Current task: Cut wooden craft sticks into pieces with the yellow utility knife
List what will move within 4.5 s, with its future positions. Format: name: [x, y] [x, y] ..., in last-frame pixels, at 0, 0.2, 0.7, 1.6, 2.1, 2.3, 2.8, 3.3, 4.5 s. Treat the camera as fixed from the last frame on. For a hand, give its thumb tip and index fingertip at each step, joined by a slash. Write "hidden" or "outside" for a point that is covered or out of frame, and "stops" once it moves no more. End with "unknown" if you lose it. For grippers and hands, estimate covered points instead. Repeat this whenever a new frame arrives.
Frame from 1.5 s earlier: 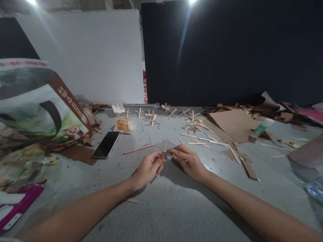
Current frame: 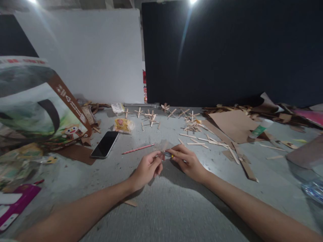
yellow utility knife: [173, 155] [173, 155] [174, 157] [181, 145] [189, 156] [187, 158] [183, 162] [174, 170] [167, 166]
wooden craft stick: [164, 151] [162, 149] [164, 153] [164, 152] [164, 159] [164, 152] [162, 155] stops
left hand: [164, 154]/[163, 163] [163, 152]/[161, 161] [165, 155]/[164, 163] [164, 157]/[165, 158] [163, 161]/[158, 167] [161, 158]/[157, 165] [160, 157]/[158, 160] stops
right hand: [174, 157]/[164, 152] [174, 157]/[164, 152] [174, 157]/[164, 152] [182, 146]/[176, 142] [189, 160]/[186, 155] [187, 162]/[181, 155] [185, 170]/[178, 158] [176, 174]/[168, 160] [175, 180]/[167, 160]

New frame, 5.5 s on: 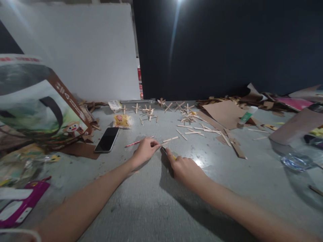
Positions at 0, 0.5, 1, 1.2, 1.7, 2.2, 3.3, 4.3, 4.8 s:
yellow utility knife: [168, 156] [172, 150] [170, 152] [170, 152] [168, 152] stops
right hand: [177, 168]/[166, 150] [179, 159]/[169, 149] [175, 158]/[168, 148] [175, 158]/[167, 147] [176, 160]/[168, 151] stops

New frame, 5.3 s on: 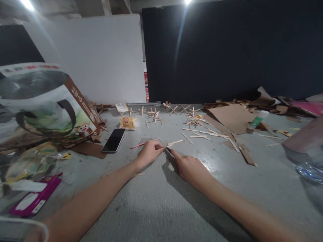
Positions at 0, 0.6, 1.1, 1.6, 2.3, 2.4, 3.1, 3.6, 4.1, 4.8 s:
yellow utility knife: [171, 154] [170, 154] [171, 154] [171, 155] [170, 155] [171, 156] [178, 136] [175, 141] stops
wooden craft stick: [167, 147] [166, 148] [166, 147] [166, 147] [166, 148] [166, 147] [158, 140] [160, 136] [161, 136] [160, 139]
left hand: [165, 148]/[164, 152] [165, 148]/[164, 151] [165, 147]/[163, 150] [165, 147]/[163, 150] [166, 148]/[165, 151] [165, 148]/[165, 151] [162, 136]/[162, 143] [164, 140]/[161, 140] stops
right hand: [179, 164]/[171, 155] [181, 167]/[171, 156] [180, 166]/[170, 153] [179, 166]/[171, 153] [182, 168]/[171, 158] [182, 168]/[171, 157] [181, 140]/[175, 136] [179, 144]/[171, 138] stops

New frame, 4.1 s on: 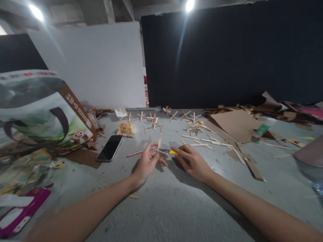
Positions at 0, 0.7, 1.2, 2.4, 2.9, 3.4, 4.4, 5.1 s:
wooden craft stick: [159, 145] [158, 148] [159, 148] [161, 149] [162, 149] [162, 149] [161, 147] [166, 151]
left hand: [163, 150]/[158, 147] [162, 149]/[158, 149] [163, 150]/[160, 149] [166, 155]/[164, 162] [166, 154]/[164, 162] [166, 154]/[164, 161] [166, 153]/[166, 160] [169, 157]/[169, 162]

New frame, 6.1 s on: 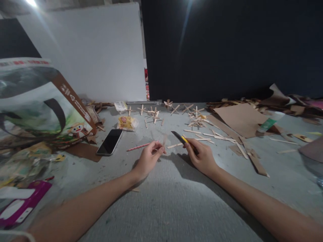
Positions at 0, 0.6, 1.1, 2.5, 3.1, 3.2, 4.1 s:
yellow utility knife: [185, 141] [180, 145] [175, 149] [174, 150] [174, 149] [174, 149] [174, 154]
wooden craft stick: [164, 141] [155, 140] [158, 139] [160, 142] stops
left hand: [166, 146]/[163, 150] [162, 143]/[158, 146] [161, 141]/[160, 150] [163, 144]/[163, 153] [163, 144]/[163, 153] [163, 144]/[163, 153] [160, 147]/[161, 155]
right hand: [186, 144]/[182, 144] [183, 148]/[176, 145] [178, 155]/[170, 144] [178, 156]/[169, 144] [178, 155]/[168, 144] [178, 155]/[169, 144] [177, 158]/[168, 147]

